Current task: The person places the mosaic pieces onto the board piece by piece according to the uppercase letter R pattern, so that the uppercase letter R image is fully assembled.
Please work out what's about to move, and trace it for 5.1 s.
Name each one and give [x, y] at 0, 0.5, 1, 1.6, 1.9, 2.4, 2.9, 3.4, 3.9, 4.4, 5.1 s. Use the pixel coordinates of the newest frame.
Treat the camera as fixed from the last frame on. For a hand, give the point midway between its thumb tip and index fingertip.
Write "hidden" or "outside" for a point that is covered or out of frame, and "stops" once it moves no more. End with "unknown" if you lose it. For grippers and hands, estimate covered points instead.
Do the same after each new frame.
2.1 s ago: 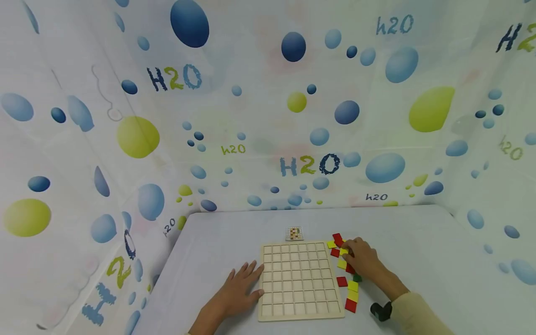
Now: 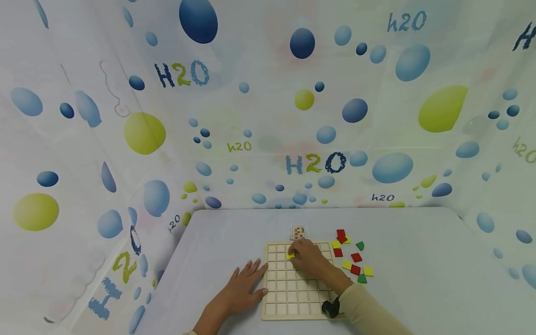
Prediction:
red square tile: [342, 238] [342, 238] [343, 237] [345, 236] [352, 233] [351, 235] [345, 233] [313, 243] [300, 254] stops
right hand: [284, 257] [283, 257] [319, 233] [336, 236] [341, 236] [342, 237] [334, 234] [304, 244] [292, 256] [291, 258] [340, 236]

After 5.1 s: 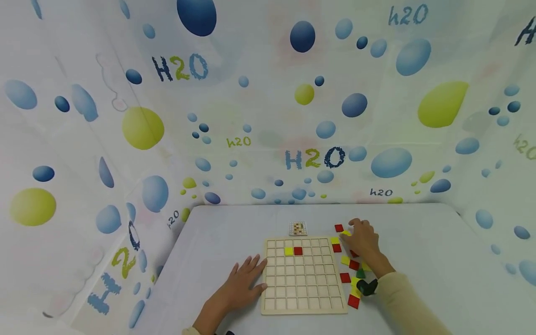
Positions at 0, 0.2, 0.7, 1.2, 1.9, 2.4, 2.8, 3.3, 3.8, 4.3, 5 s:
yellow square tile: [346, 234] [347, 234] [346, 237] [345, 240] [318, 244] [311, 245] [308, 250] stops
green quarter-circle tile: [359, 242] [359, 242] [359, 242] [359, 242] [359, 242] [359, 242] [359, 242] [359, 242] [359, 239] [356, 240] [327, 241]
right hand: [338, 231] [341, 236] [338, 239] [337, 241] [310, 244] [302, 246] [299, 251] [320, 242] [350, 241] [346, 241] [317, 242]

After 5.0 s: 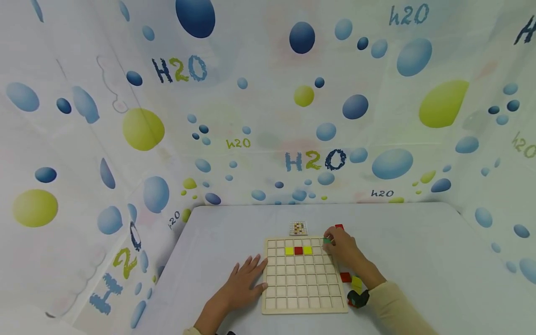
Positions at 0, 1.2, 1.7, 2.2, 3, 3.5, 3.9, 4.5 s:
green quarter-circle tile: [327, 242] [316, 251] stops
red square tile: [339, 226] [339, 226] [337, 228] [336, 231] [324, 235] [296, 253] [290, 257] [289, 260]
right hand: [317, 242] [328, 232] [332, 228] [325, 232] [314, 237] [287, 255] [281, 263] [285, 263]

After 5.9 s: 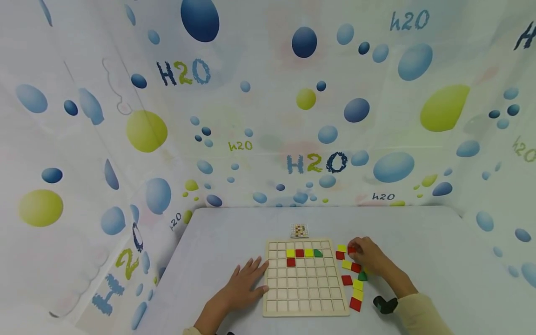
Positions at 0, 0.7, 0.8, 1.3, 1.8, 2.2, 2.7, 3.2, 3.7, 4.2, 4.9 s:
red square tile: [353, 249] [335, 253] [329, 255] [321, 262] stops
yellow square tile: [342, 248] [342, 248] [342, 248] [342, 248] [342, 248] [342, 248] [342, 248] [343, 247] [350, 247] [348, 251] [330, 250]
right hand: [343, 252] [325, 254] [319, 256] [312, 265] [311, 264] [313, 265] [327, 247] [335, 249] [342, 250] [339, 252] [320, 251]

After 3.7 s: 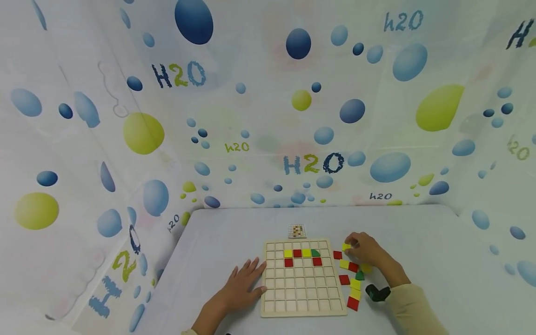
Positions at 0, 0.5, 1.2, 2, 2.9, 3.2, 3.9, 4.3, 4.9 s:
yellow square tile: [347, 247] [345, 250] [327, 250] [289, 269] stops
right hand: [340, 250] [337, 252] [318, 251] [281, 271] [295, 265] [325, 258] [331, 256] stops

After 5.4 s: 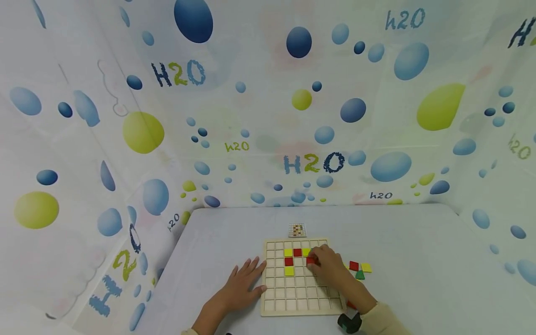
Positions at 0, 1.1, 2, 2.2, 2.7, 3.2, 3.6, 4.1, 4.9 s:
red square tile: [311, 261] [298, 271] stops
yellow square tile: [344, 267] [344, 267] [344, 263] [342, 259] [335, 251] [309, 268] stops
right hand: [302, 263] [291, 274] [335, 266] [333, 261] [327, 252] [302, 268] [299, 273] [300, 274] [344, 275]

